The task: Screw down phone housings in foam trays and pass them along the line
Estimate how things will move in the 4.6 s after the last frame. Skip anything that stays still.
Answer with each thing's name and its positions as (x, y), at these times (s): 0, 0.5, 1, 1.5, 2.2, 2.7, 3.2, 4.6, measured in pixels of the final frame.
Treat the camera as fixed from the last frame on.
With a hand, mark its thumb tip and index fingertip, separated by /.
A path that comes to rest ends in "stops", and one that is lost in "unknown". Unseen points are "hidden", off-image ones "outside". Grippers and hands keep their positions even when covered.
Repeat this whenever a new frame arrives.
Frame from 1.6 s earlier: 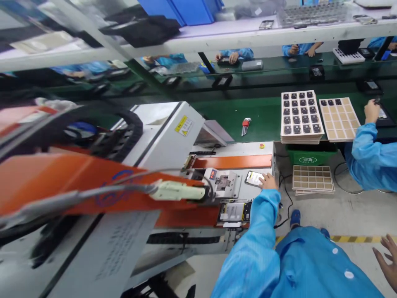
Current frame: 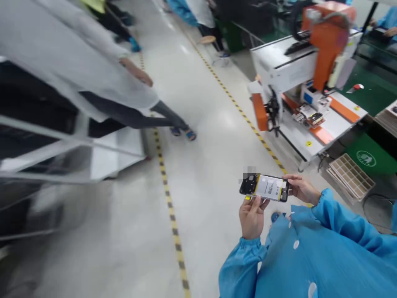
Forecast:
open phone housing with white battery: (264, 186) (184, 173) (187, 119) (165, 94) (210, 58) (242, 56) (269, 52) (275, 46)
left hand: (260, 196)/(256, 191) (171, 178)/(178, 177) (175, 116)/(182, 119) (155, 89)/(165, 95) (202, 59)/(209, 66) unknown
right hand: (287, 181)/(283, 179) (211, 177)/(207, 173) (201, 127)/(206, 127) (167, 104)/(178, 108) (207, 63)/(211, 65) (237, 58)/(239, 60) (267, 52)/(268, 55) (275, 46)/(276, 49)

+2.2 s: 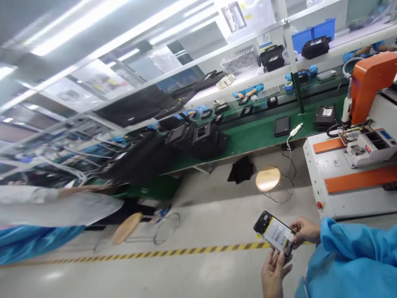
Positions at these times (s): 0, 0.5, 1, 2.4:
open phone housing with white battery: (275, 233) (260, 178) (260, 145) (258, 136)
right hand: (293, 245)/(287, 238) (259, 186)/(261, 185) (260, 146)/(262, 148) (264, 136)/(266, 136)

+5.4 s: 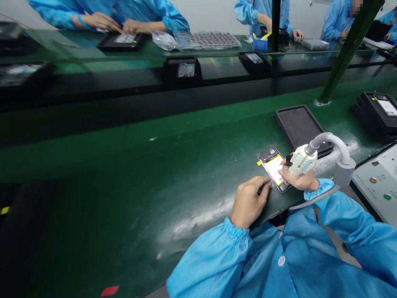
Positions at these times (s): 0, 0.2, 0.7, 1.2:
white corded electric screwdriver: (302, 161) (309, 158) (332, 151) (328, 150)
left hand: (270, 182)/(274, 181) (279, 183)/(282, 183) (287, 181)/(287, 184) (284, 179)/(284, 182)
right hand: (276, 173)/(285, 177) (280, 167)/(285, 169) (299, 159)/(299, 150) (295, 158)/(297, 145)

